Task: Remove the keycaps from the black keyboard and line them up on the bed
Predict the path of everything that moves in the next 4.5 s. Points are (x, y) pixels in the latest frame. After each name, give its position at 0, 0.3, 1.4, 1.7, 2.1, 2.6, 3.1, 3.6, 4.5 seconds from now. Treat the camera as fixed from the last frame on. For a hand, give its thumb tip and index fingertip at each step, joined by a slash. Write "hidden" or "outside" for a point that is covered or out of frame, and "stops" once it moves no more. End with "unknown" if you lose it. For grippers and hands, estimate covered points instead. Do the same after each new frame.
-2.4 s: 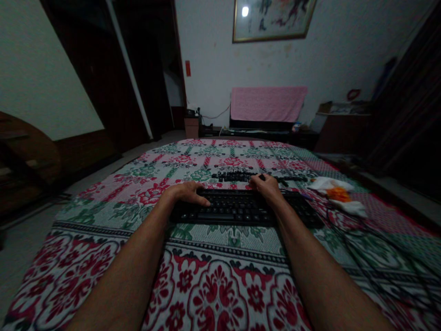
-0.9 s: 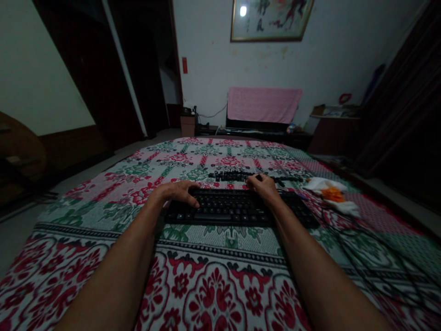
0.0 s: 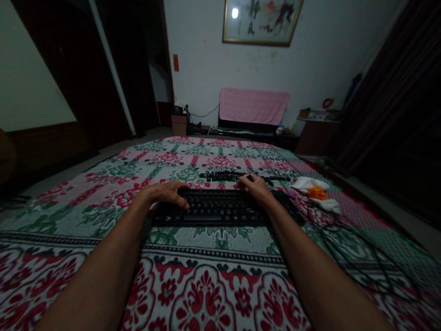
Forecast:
small black-handled prying tool: (249, 177) (251, 178) (249, 178) (250, 178) (249, 178) (249, 178) (249, 178) (236, 177) (228, 177)
left hand: (187, 207)/(191, 188) (187, 207)/(191, 189) (187, 205)/(191, 189) (182, 198)/(188, 188) (174, 197)/(186, 188) (173, 200)/(187, 187) (174, 200)/(187, 188) (176, 197)/(187, 189) (179, 198)/(187, 191)
right hand: (240, 178)/(241, 182) (242, 177)/(242, 181) (239, 177)/(240, 182) (239, 178)/(240, 182) (238, 178)/(240, 181) (239, 178)/(239, 182) (238, 179)/(241, 178) (233, 174)/(234, 173) (220, 179)/(221, 179)

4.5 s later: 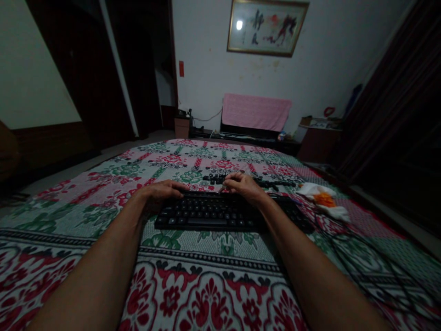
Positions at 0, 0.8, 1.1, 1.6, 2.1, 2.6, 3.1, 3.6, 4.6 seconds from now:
small black-handled prying tool: (233, 180) (230, 184) (225, 180) (213, 186) (209, 189) (208, 190) (206, 191) (206, 192) (218, 177)
black keycap: hidden hidden hidden hidden hidden hidden hidden (197, 197) (209, 189)
left hand: (183, 200)/(191, 193) (186, 198)/(191, 193) (187, 198)/(192, 194) (188, 199)/(193, 196) (190, 199)/(195, 196) (196, 201)/(197, 195) (197, 202)/(198, 199) (198, 202)/(198, 199) (207, 196)/(210, 198)
right hand: (225, 182)/(226, 181) (222, 190)/(223, 187) (215, 184)/(218, 187) (204, 192)/(206, 191) (202, 193)/(202, 194) (202, 194)/(202, 194) (200, 196)/(198, 196) (202, 196)/(201, 197) (211, 180)/(210, 182)

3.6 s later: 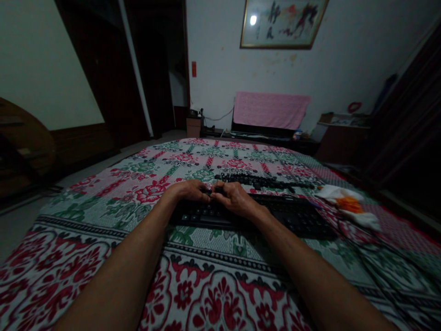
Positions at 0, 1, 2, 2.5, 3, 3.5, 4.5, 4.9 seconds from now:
small black-handled prying tool: (218, 190) (231, 176) (249, 181) (249, 181) (249, 182) (249, 182) (231, 181) (217, 187)
black keycap: (209, 195) (222, 188) (214, 181) (215, 181) (215, 180) (218, 179) hidden hidden
left hand: (210, 200)/(210, 197) (219, 195)/(222, 197) (214, 188)/(214, 182) (213, 185)/(214, 183) (213, 184)/(212, 181) (216, 180)/(216, 178) (199, 188)/(200, 192) (201, 192)/(203, 192)
right hand: (215, 195)/(213, 196) (224, 179)/(223, 180) (244, 182)/(243, 184) (243, 182)/(243, 184) (243, 182)/(242, 184) (243, 183)/(242, 184) (221, 182)/(220, 186) (210, 191)/(210, 191)

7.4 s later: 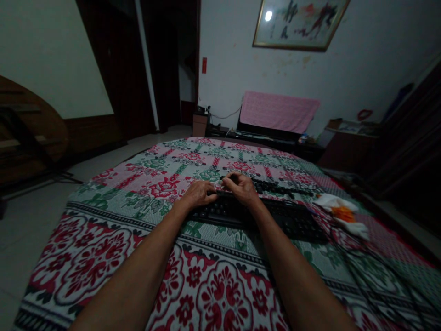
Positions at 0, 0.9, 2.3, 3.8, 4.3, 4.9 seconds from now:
small black-handled prying tool: (234, 178) (248, 182) (246, 182) (212, 188) (218, 183) (216, 187)
right hand: (225, 179)/(225, 180) (242, 182)/(242, 184) (239, 182)/(239, 183) (208, 190)/(208, 192) (211, 186)/(211, 188) (211, 190)/(210, 190)

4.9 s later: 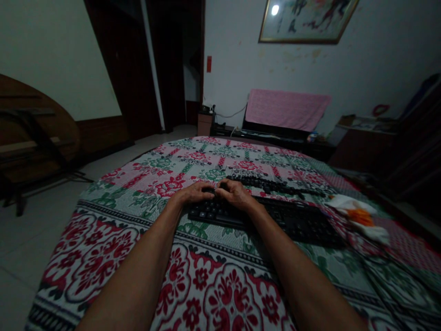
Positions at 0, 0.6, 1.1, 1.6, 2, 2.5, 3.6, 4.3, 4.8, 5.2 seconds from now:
small black-handled prying tool: (223, 187) (222, 184) (232, 180) (230, 181) (244, 177) (247, 180) (246, 180) (246, 179) (230, 180) (222, 186)
black keycap: hidden hidden (215, 192) (220, 190) (219, 189) (223, 180) (223, 179) (222, 179) hidden hidden
left hand: (213, 197)/(219, 191) (213, 197)/(220, 192) (214, 197)/(218, 189) (217, 194)/(221, 194) (219, 191)/(220, 190) (221, 182)/(223, 178) (221, 182)/(222, 178) (222, 183)/(221, 179) (213, 182)/(212, 178) (213, 189)/(211, 191)
right hand: (217, 190)/(217, 191) (215, 187)/(216, 190) (224, 181)/(225, 184) (223, 182)/(223, 184) (237, 176)/(236, 179) (240, 178)/(240, 182) (240, 179)/(239, 181) (240, 179)/(239, 182) (222, 182)/(222, 184) (214, 189)/(213, 189)

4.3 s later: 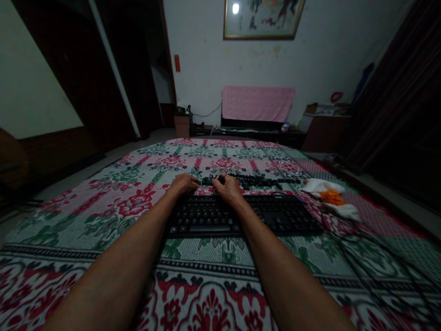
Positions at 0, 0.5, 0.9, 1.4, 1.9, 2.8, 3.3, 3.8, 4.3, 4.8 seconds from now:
small black-handled prying tool: (220, 179) (201, 184) (192, 192) (189, 194) (188, 193) (190, 193) (192, 192) (194, 189) stops
left hand: (198, 186)/(198, 182) (186, 187)/(187, 183) (185, 196)/(185, 199) (182, 200)/(184, 198) (176, 208)/(187, 200) (175, 209)/(185, 201) (175, 209)/(187, 199) (175, 209)/(187, 200) (176, 209)/(187, 198) (180, 211)/(187, 205)
right hand: (214, 180)/(214, 183) (191, 188)/(192, 189) (183, 197)/(183, 196) (181, 199)/(182, 200) (182, 197)/(182, 200) (182, 197)/(183, 198) (183, 194)/(185, 196) (184, 191)/(187, 193) (184, 191)/(187, 193) (187, 188)/(190, 191)

